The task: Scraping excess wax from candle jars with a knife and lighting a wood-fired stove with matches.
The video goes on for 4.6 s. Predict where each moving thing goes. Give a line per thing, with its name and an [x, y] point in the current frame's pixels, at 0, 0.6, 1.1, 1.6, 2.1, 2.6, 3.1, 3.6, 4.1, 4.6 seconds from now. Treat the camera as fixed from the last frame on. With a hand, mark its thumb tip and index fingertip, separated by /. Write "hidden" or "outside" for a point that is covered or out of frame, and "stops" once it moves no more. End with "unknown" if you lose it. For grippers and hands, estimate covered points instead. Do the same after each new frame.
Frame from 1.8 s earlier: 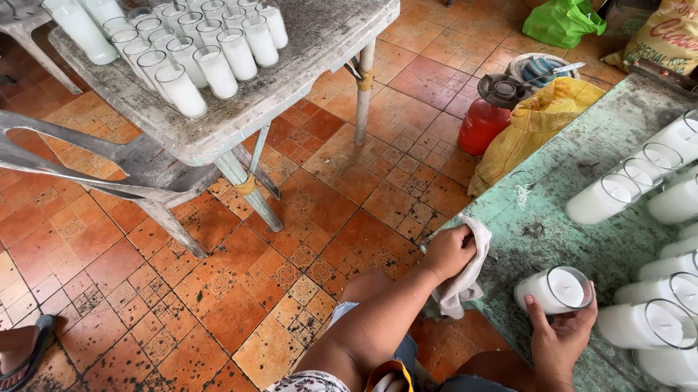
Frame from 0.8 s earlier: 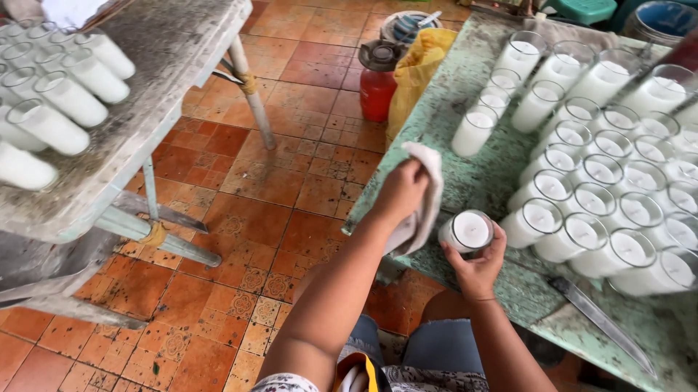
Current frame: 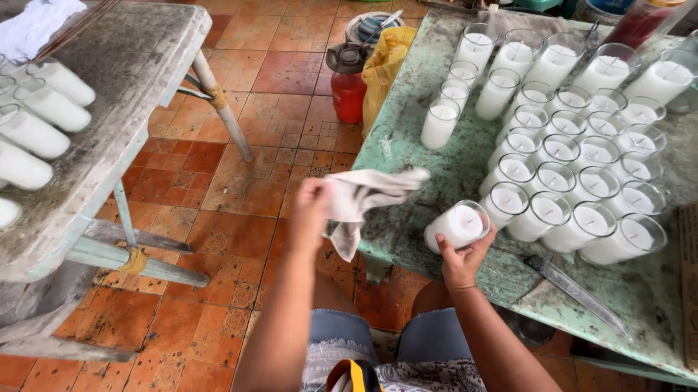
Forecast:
white candle in glass jar: [458, 226] [459, 228] [458, 229] [421, 200] stops
light grey rag: [362, 198] [283, 214] [386, 209] [360, 210] [370, 212] [366, 212] [362, 220] [365, 215] [370, 215] [377, 216]
left hand: [330, 188]/[331, 187] [327, 168]/[329, 164] [395, 211]/[394, 207] [392, 241]/[394, 239] [364, 230]/[366, 223] [359, 231]/[363, 222] [356, 236]/[359, 226] [354, 233]/[359, 225] [358, 233]/[362, 223] [360, 233]/[365, 223]
right hand: [435, 234]/[481, 216] [439, 235]/[480, 218] [439, 239]/[483, 219] [404, 210]/[442, 188] [401, 222]/[432, 182] [399, 212]/[431, 184] [398, 216]/[426, 188] [398, 213]/[429, 184] [395, 215]/[437, 182] [407, 224]/[446, 193]

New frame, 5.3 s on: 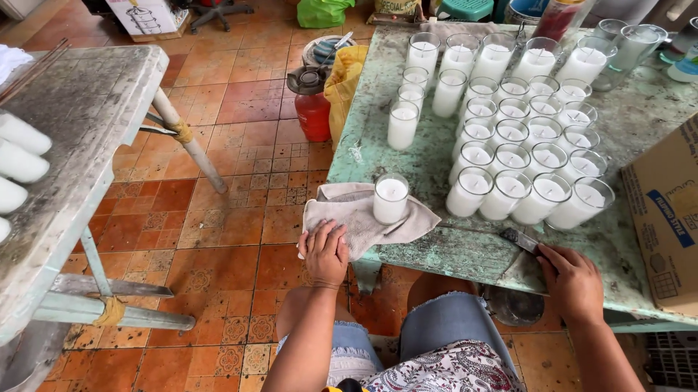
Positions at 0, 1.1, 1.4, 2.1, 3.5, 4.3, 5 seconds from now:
black-handled knife: [537, 249] [306, 232] [311, 238] [319, 229] [351, 207] [356, 213] [359, 212]
left hand: [340, 237]/[346, 228] [310, 220]/[319, 217] [321, 227]/[323, 233] [330, 227]/[326, 224] [362, 198]/[367, 191] [367, 202]/[376, 195] [371, 202]/[381, 196]
right hand: [542, 260]/[542, 247] [395, 216]/[424, 177] [377, 212]/[393, 173] [382, 212]/[396, 172] [365, 211]/[393, 181] [366, 215]/[394, 184] [369, 218]/[390, 184]

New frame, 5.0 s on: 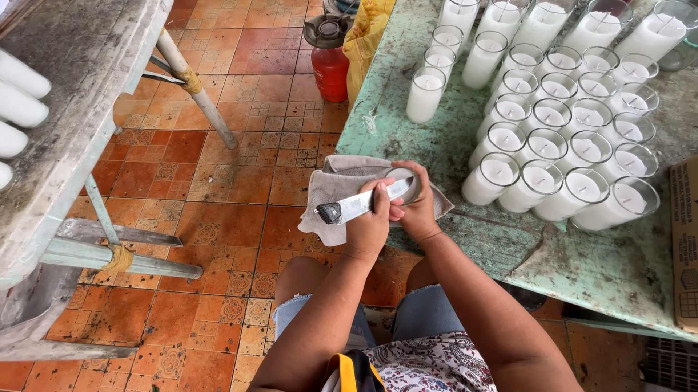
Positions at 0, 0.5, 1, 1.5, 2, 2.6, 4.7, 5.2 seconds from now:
white candle in glass jar: [401, 185] [403, 184] [399, 184] [399, 184] [397, 185] [395, 187] [461, 112] [461, 112]
black-handled knife: [362, 201] [364, 197] [353, 197] [358, 198] [361, 199] [356, 181] hidden hidden
right hand: [376, 200]/[403, 165] [377, 201]/[401, 163] [378, 205]/[397, 160] [374, 198]/[395, 162] [374, 203]/[391, 164] [378, 214]/[384, 169] outside outside

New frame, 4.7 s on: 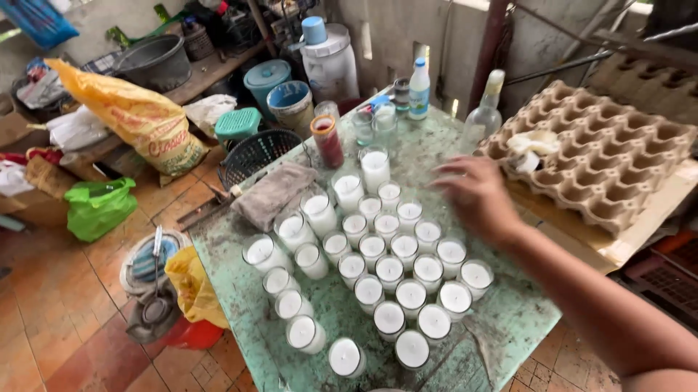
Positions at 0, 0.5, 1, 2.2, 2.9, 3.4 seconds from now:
cream wax strip: [537, 142] [527, 143] [568, 125] [473, 175] [414, 249] [443, 240]
cream wax lump: hidden hidden [569, 158] [508, 213] [544, 149] [547, 137]
white candle stub: [527, 162] [527, 162] [527, 162] [527, 162] [527, 162] [565, 151]
right hand: [446, 190]/[434, 189] [543, 159]/[529, 141] [588, 143]/[571, 140] [525, 212]/[501, 194] [526, 180]/[530, 159] [569, 169]/[570, 141]

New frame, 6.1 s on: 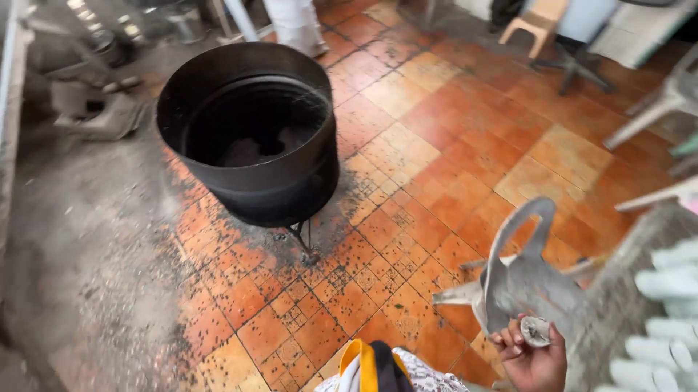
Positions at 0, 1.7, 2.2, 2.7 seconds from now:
white candle stub: [536, 330] [431, 72] [427, 45] [410, 17]
right hand: [550, 327]/[521, 320] [430, 58]/[426, 66] [427, 37]/[422, 40] [403, 12]/[402, 16]

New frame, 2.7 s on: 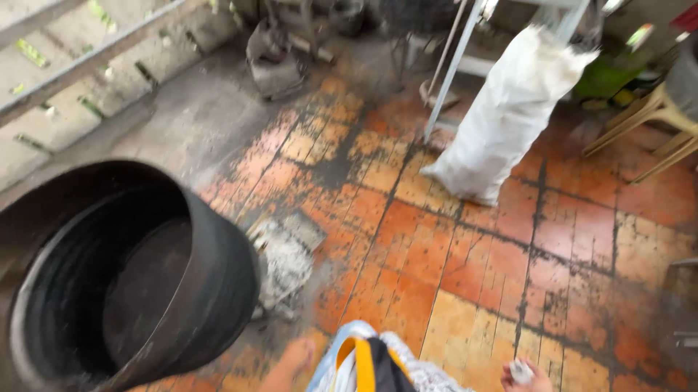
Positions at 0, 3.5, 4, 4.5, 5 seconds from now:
white candle stub: [521, 372] hidden hidden hidden [329, 237]

